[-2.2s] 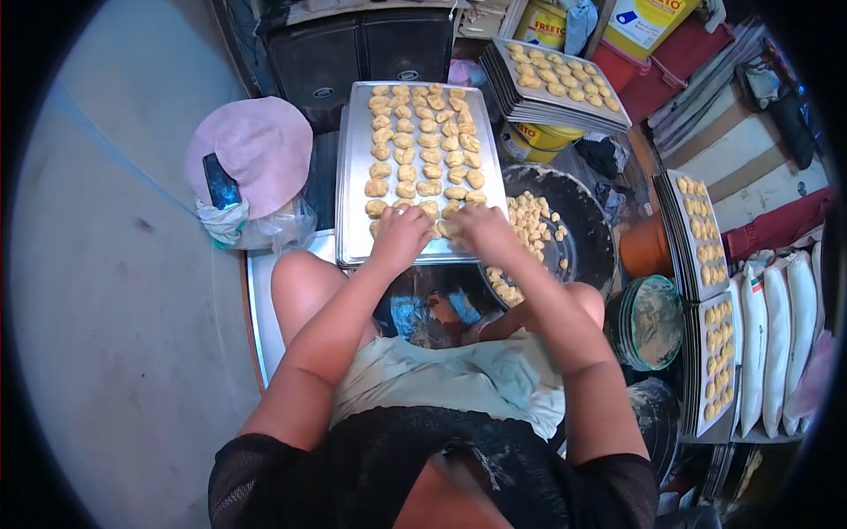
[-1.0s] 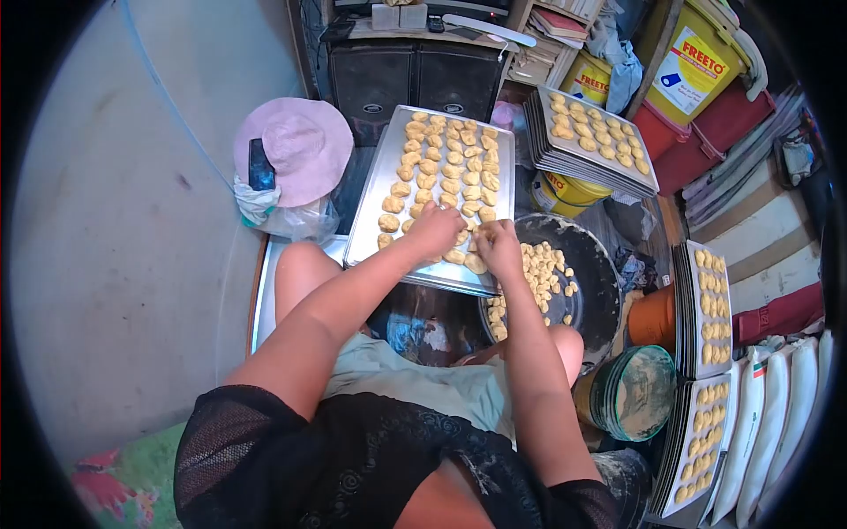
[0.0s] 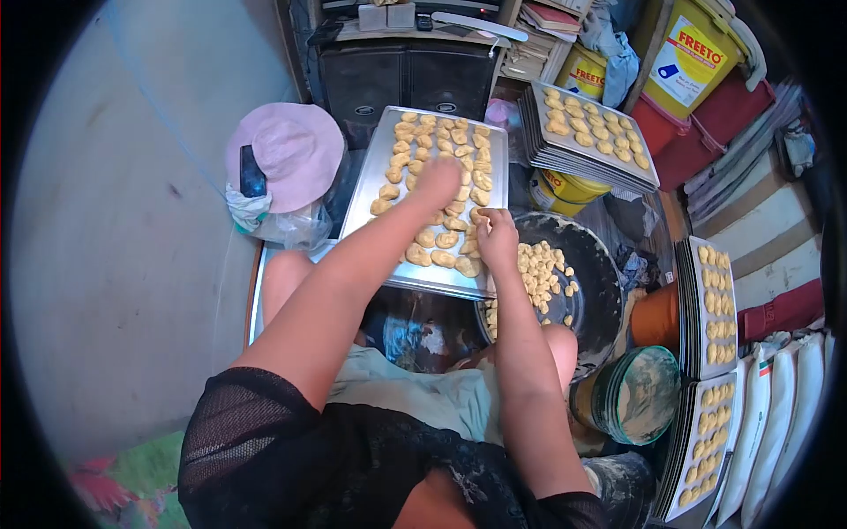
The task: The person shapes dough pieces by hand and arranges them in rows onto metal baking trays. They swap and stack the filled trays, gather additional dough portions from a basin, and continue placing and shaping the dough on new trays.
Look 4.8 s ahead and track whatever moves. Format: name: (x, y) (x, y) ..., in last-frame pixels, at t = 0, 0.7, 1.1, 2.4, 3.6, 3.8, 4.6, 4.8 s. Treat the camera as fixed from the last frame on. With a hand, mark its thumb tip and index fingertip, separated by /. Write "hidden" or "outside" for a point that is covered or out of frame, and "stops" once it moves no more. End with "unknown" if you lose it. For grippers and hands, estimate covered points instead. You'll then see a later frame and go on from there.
left hand: (456, 178)/(454, 175) (464, 139)/(461, 132) (468, 155)/(468, 149) (451, 159)/(454, 153) (463, 125)/(464, 120) (466, 128)/(465, 123) (419, 128)/(417, 107) (297, 171)/(294, 149)
right hand: (479, 222)/(481, 215) (487, 209)/(490, 201) (490, 208)/(492, 201) (497, 203)/(499, 195) (490, 202)/(493, 194) (493, 203)/(496, 194) (481, 207)/(489, 194) (453, 222)/(470, 197)

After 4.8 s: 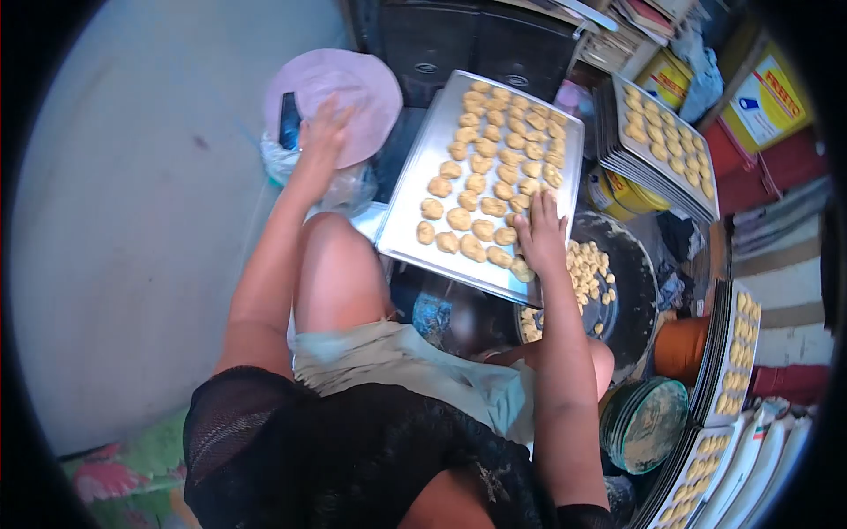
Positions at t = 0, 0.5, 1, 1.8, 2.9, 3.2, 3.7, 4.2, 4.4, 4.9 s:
metal baking tray: (368, 222) (303, 278) (327, 271) (302, 272) (383, 128) (481, 163) (504, 180) (515, 183) stops
left hand: (348, 135)/(347, 107) (286, 311)/(280, 304) (292, 324)/(280, 326) (276, 316)/(272, 318) (282, 159)/(308, 166) (397, 175)/(396, 181) (391, 165)/(391, 159) (402, 181)/(408, 162) (405, 179)/(409, 165) (416, 167)/(416, 164)
right hand: (516, 217)/(539, 193) (461, 162)/(493, 137) (437, 125)/(469, 108) (521, 216)/(554, 186) (536, 173)/(532, 168) (570, 229)/(572, 228) (562, 242)/(569, 238) stops

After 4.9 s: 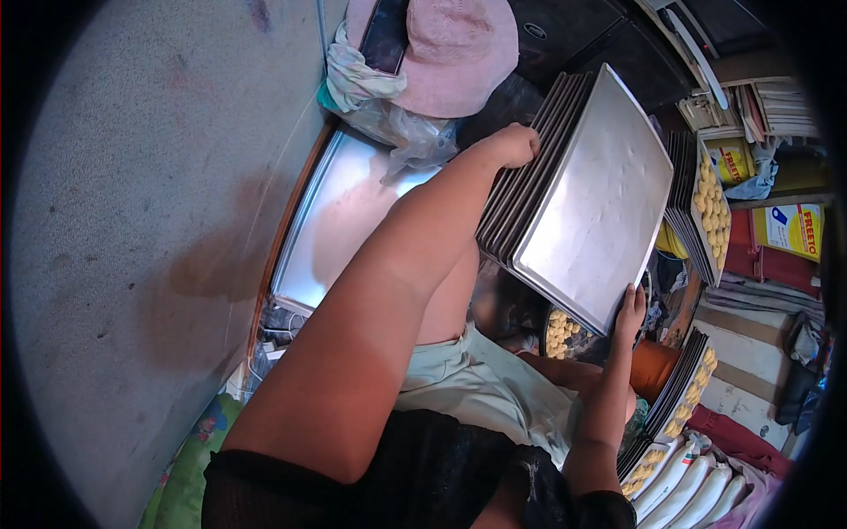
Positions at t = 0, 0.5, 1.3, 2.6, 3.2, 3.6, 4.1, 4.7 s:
left hand: (535, 159)/(530, 151) (550, 157)/(545, 150) (544, 135)/(541, 133) (537, 147)/(537, 139) (554, 148)/(551, 141) (564, 154)/(558, 135) (563, 152)/(573, 130) (585, 410)/(591, 401)
right hand: (632, 285)/(631, 281) (632, 286)/(631, 280) (638, 291)/(631, 282) (637, 290)/(631, 284) (637, 290)/(631, 283) (636, 289)/(632, 281) (629, 293)/(629, 284) (580, 338)/(575, 342)

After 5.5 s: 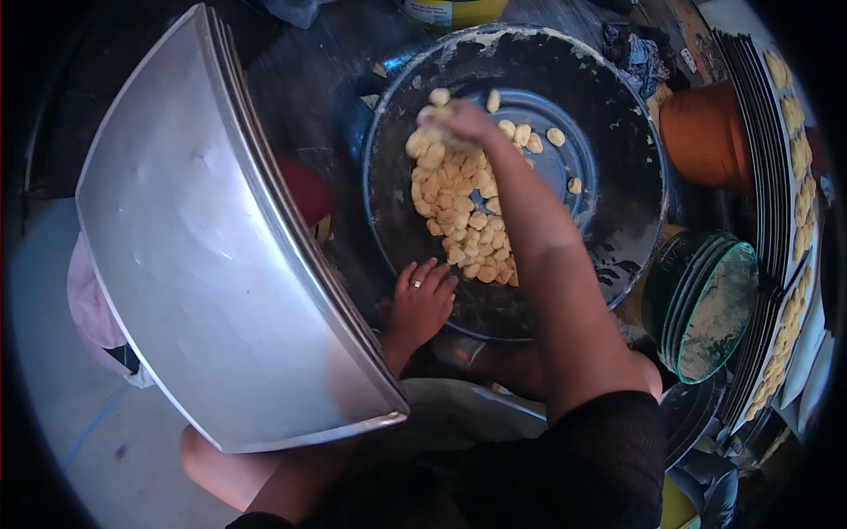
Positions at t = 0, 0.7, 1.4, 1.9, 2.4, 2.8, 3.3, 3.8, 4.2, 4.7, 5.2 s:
heap of dough pieces: (457, 198) (486, 260) (484, 243) (602, 230) (143, 299) (175, 298) (200, 291) stops
small dough piece: hidden hidden hidden hidden hidden hidden hidden hidden hidden (84, 186) (104, 140)
left hand: (452, 298)/(453, 280) (449, 201)/(428, 195) (481, 282)/(471, 226) (603, 295)/(569, 216) (165, 364)/(103, 312) (118, 348)/(100, 296) (210, 317)/(212, 303) (253, 257)/(255, 254) (212, 262)/(210, 254) (78, 219)/(72, 201) (89, 192)/(79, 168)
right hand: (422, 123)/(446, 112) (456, 279)/(445, 237) (488, 281)/(489, 237) (629, 291)/(628, 235) (158, 369)/(95, 322) (119, 348)/(87, 261) (117, 340)/(112, 302) (116, 332)/(106, 307) (141, 351)/(120, 325) (98, 182)/(86, 162) (119, 156)/(109, 128)

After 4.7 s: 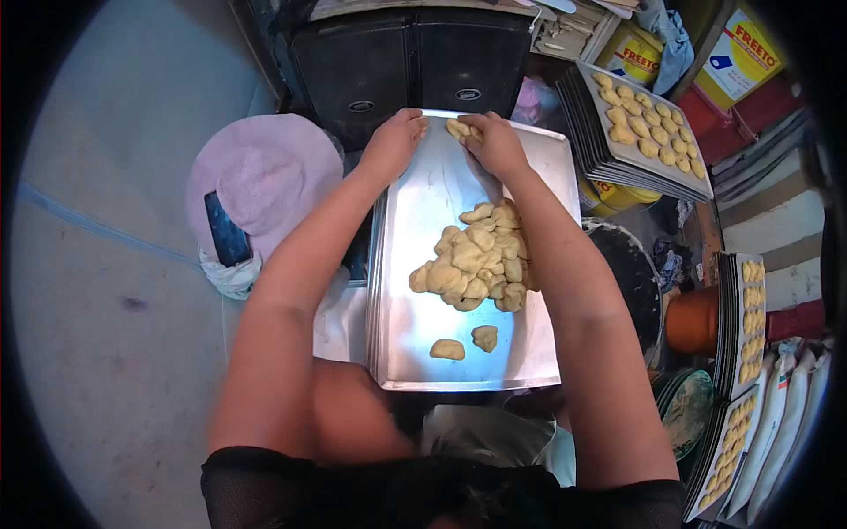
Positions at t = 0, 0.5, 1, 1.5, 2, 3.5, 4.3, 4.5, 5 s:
small dough piece: (418, 128) (429, 125) (440, 123) stops
small dough piece: (458, 130) (506, 140) (510, 134) (515, 134) stops
small dough piece: hidden hidden hidden hidden hidden (448, 149) (497, 153) stops
small dough piece: hidden hidden hidden hidden hidden (472, 153) (522, 154) stops
left hand: (419, 130)/(424, 115) (460, 138)/(464, 117) (493, 131)/(501, 119) (489, 138)/(491, 115) (467, 143)/(472, 111) (440, 160)/(437, 147) (477, 156)/(486, 146) (464, 148)/(473, 136) (490, 159)/(497, 152)
right hand: (465, 141)/(461, 118) (499, 154)/(497, 131) (536, 146)/(539, 123) (510, 150)/(513, 120) (538, 146)/(540, 128) (476, 167)/(479, 145) (516, 162)/(525, 145) (531, 159)/(542, 144) (537, 168)/(547, 159)

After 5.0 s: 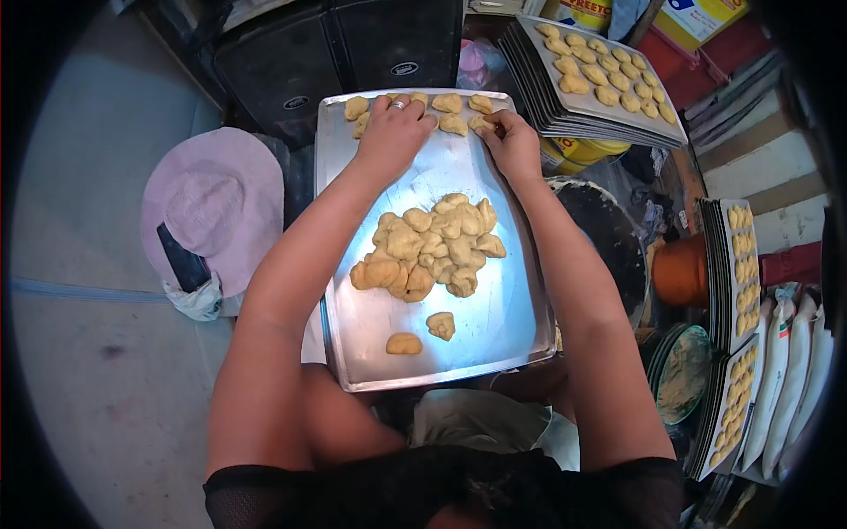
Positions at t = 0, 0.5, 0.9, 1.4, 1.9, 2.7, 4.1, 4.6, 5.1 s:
left hand: (421, 134)/(428, 125) (399, 182)/(398, 174) (388, 160)/(395, 140) (371, 156)/(373, 128) (410, 157)/(416, 140) (448, 157)/(446, 150) (355, 179)/(358, 159) (391, 176)/(399, 160) (368, 184)/(370, 160)
right hand: (477, 134)/(488, 122) (444, 178)/(443, 169) (423, 160)/(418, 141) (405, 159)/(399, 139) (448, 205)/(445, 202) (482, 156)/(486, 141) (450, 202)/(451, 193) (465, 233)/(460, 224) (469, 175)/(471, 160)

